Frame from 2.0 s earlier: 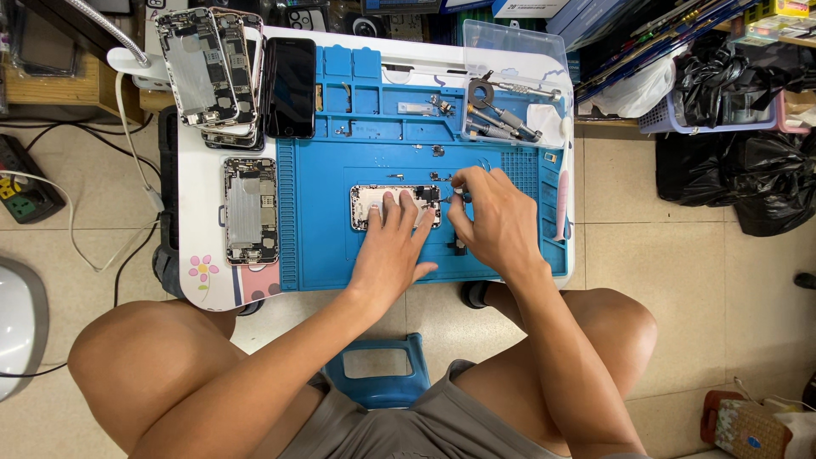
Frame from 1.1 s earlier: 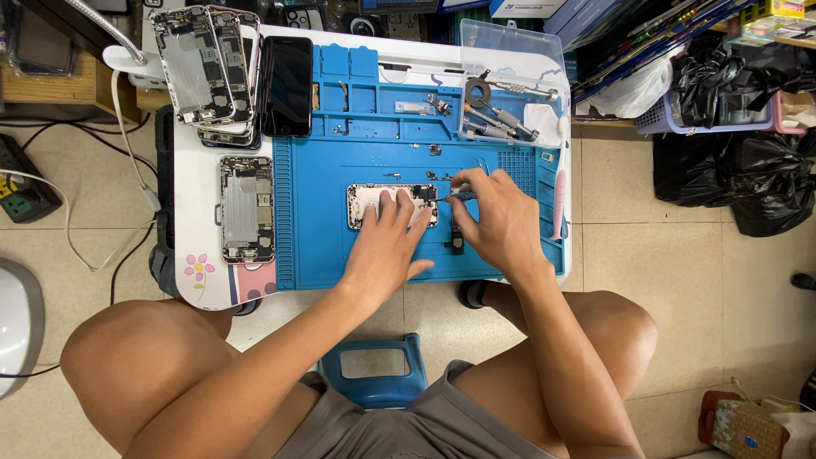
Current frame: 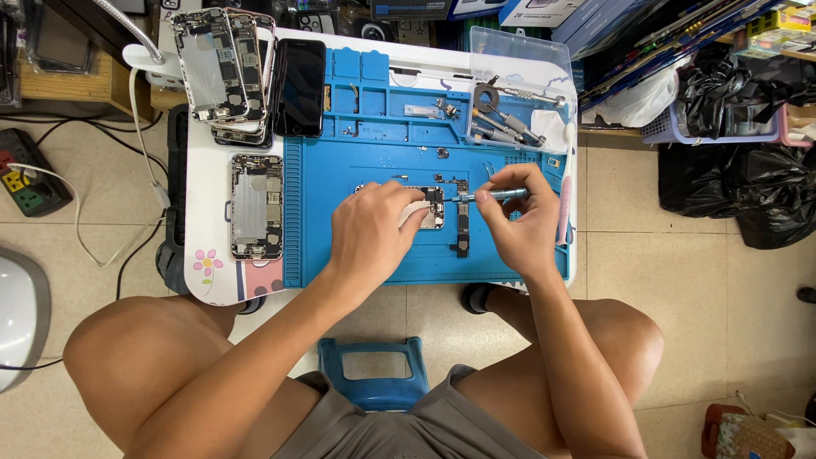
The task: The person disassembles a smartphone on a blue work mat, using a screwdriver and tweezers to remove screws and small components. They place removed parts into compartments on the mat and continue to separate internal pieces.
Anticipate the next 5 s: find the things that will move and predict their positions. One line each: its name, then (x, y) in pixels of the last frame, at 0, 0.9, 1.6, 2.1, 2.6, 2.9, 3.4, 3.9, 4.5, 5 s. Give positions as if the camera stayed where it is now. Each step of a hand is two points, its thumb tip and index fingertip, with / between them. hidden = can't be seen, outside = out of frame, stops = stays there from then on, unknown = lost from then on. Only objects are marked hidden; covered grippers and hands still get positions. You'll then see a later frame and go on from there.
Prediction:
teal precision screwdriver: (495, 195) (501, 195) (530, 120) stops
curved metal tweezers: (490, 171) (490, 171) (490, 171) (490, 171) (499, 184) (500, 173) (543, 197) (551, 245) (534, 243) (521, 229)
left hand: (421, 211)/(423, 201) (431, 203)/(436, 201) (435, 213)/(437, 213) (432, 211)/(437, 215) (436, 206)/(443, 211) (437, 207)/(444, 210) stops
right hand: (480, 191)/(493, 182) (494, 183)/(507, 183) (533, 129)/(529, 114) (517, 138)/(523, 123) (495, 202)/(493, 181) (487, 203)/(476, 198) (485, 208)/(480, 204) (486, 218)/(488, 216) (476, 225)/(476, 232) (469, 223)/(473, 231)

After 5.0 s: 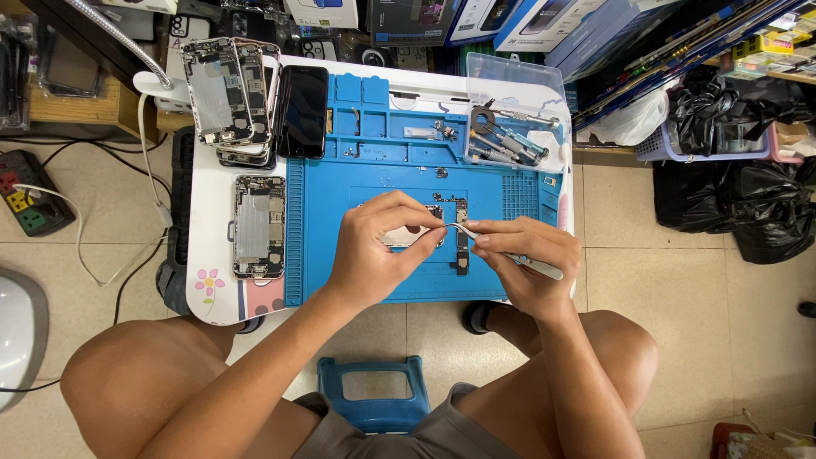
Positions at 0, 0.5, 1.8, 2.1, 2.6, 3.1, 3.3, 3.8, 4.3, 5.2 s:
curved metal tweezers: (514, 256) (519, 257) (518, 256) (522, 245) (486, 269) (457, 286) (458, 284) (454, 284) (521, 228) (495, 217)
left hand: (440, 229)/(444, 227) (445, 233)/(448, 231) (443, 238)/(449, 232) (449, 249)/(458, 240) (408, 251)/(420, 235) (415, 257)/(412, 243) (416, 256)/(412, 246) (423, 260)/(412, 247) (420, 263)/(429, 235) (422, 241)/(422, 226)
right hand: (468, 241)/(472, 249) (470, 243)/(474, 252) (472, 245)/(474, 248) (489, 243)/(490, 240) (450, 263)/(454, 256) (439, 278)/(435, 272) (440, 278)/(434, 273) (439, 278)/(433, 273) (509, 221)/(509, 206) (498, 224)/(490, 209)

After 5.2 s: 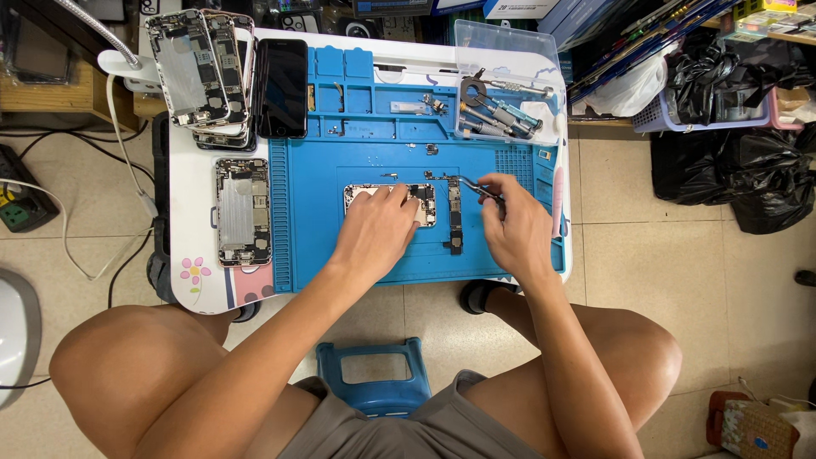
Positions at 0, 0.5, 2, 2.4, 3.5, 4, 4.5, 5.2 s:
curved metal tweezers: (485, 193) (455, 203) (444, 214) (445, 219) (448, 218) (468, 210) (454, 226) (441, 228)
left hand: (413, 223)/(413, 207) (414, 248)/(411, 213) (401, 240)/(395, 222) (398, 242)/(393, 229) (407, 218)/(419, 212) (415, 209)/(415, 193) (398, 218)/(403, 213) (405, 231)/(401, 238)
right hand: (490, 201)/(481, 186) (450, 201)/(444, 196) (439, 212)/(434, 215) (440, 216)/(436, 218) (440, 212)/(429, 215) (451, 203)/(446, 198) (447, 221)/(438, 220) (431, 224)/(425, 228)

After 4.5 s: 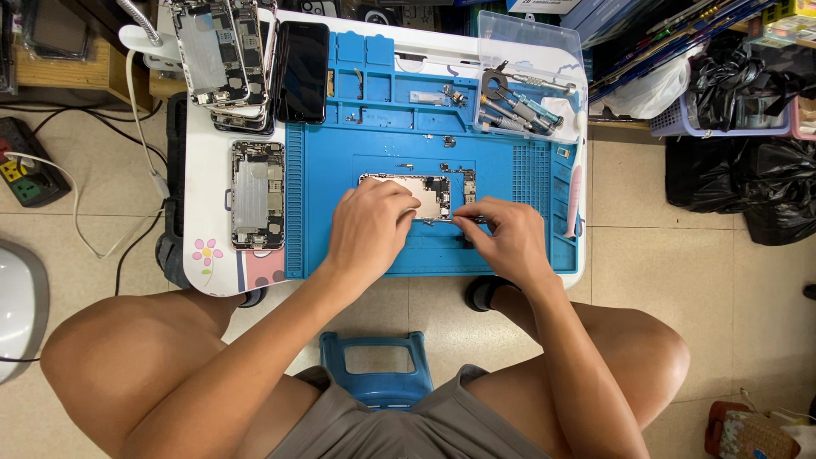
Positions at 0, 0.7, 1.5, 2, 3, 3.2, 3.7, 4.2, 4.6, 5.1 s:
curved metal tweezers: (469, 221) (455, 221) (451, 230) stops
left hand: (413, 210)/(417, 205) (418, 224)/(413, 230) (404, 224)/(405, 230) (407, 222)/(405, 230) (411, 220)/(409, 225) stops
right hand: (463, 215)/(454, 213) (446, 217)/(440, 221) (446, 230)/(442, 229) stops

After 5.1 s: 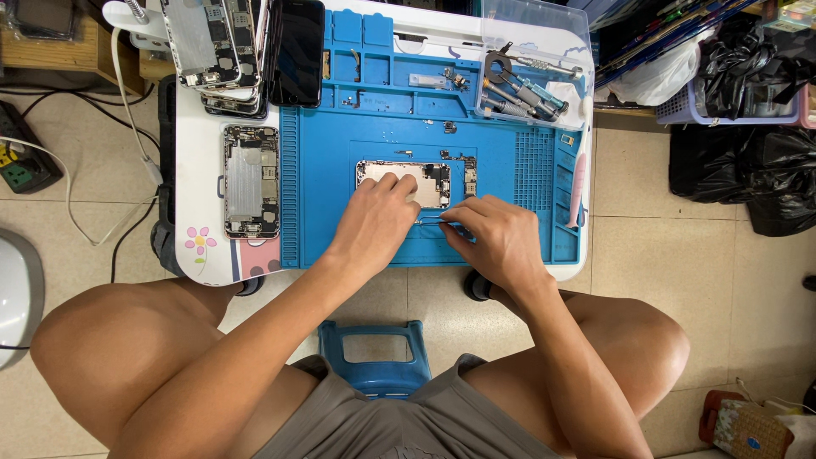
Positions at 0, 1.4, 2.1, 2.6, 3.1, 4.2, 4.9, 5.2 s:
teal precision screwdriver: (542, 93) (542, 93) (537, 87) (575, 106) (489, 178) (482, 176) (480, 176) (470, 176)
curved metal tweezers: (451, 224) (538, 146) stops
left hand: (413, 211)/(412, 216) (425, 204)/(433, 196) (429, 218)/(435, 191) (432, 225)/(437, 190) stops
right hand: (443, 222)/(446, 220) (535, 143)/(534, 132) (546, 101)/(549, 93) (551, 111)/(555, 101) (474, 180)/(474, 179) (468, 179)/(470, 175) (467, 179)/(467, 176) (460, 172)/(466, 179)

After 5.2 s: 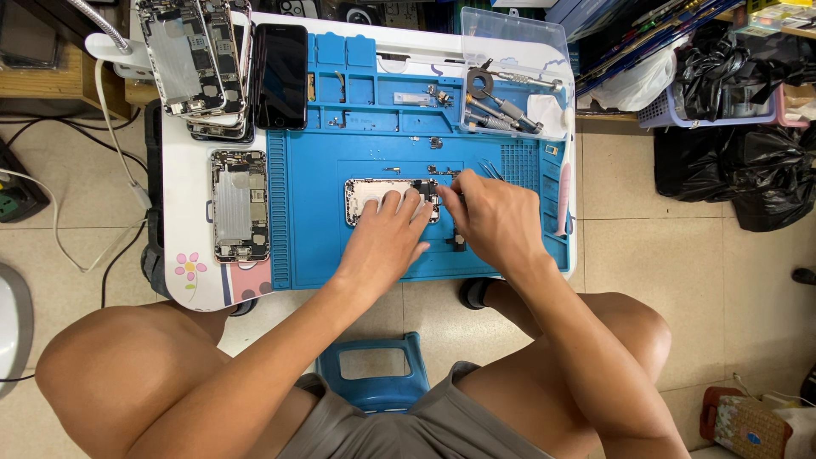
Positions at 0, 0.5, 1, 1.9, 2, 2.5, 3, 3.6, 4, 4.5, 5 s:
teal precision screwdriver: (459, 194) (455, 194) (456, 193) (457, 194) (457, 194) (456, 194) (458, 192) (500, 179) (508, 176) (504, 178) (554, 99)
left hand: (425, 245)/(426, 208) (425, 244)/(427, 208) (426, 245)/(426, 209) (424, 246)/(428, 209) (424, 246)/(428, 209) (424, 247)/(428, 209) (424, 247)/(427, 209) (424, 206)/(422, 197) (436, 193)/(440, 182) (432, 193)/(437, 190) (427, 189)/(426, 189)
right hand: (449, 189)/(456, 194) (451, 198)/(438, 182) (451, 198)/(443, 180) (451, 196)/(452, 186) (451, 197)/(452, 194) (451, 197)/(450, 187) (454, 201)/(450, 183) (483, 174)/(491, 169) (500, 165)/(510, 166) (494, 167)/(504, 168) (545, 104)/(548, 91)

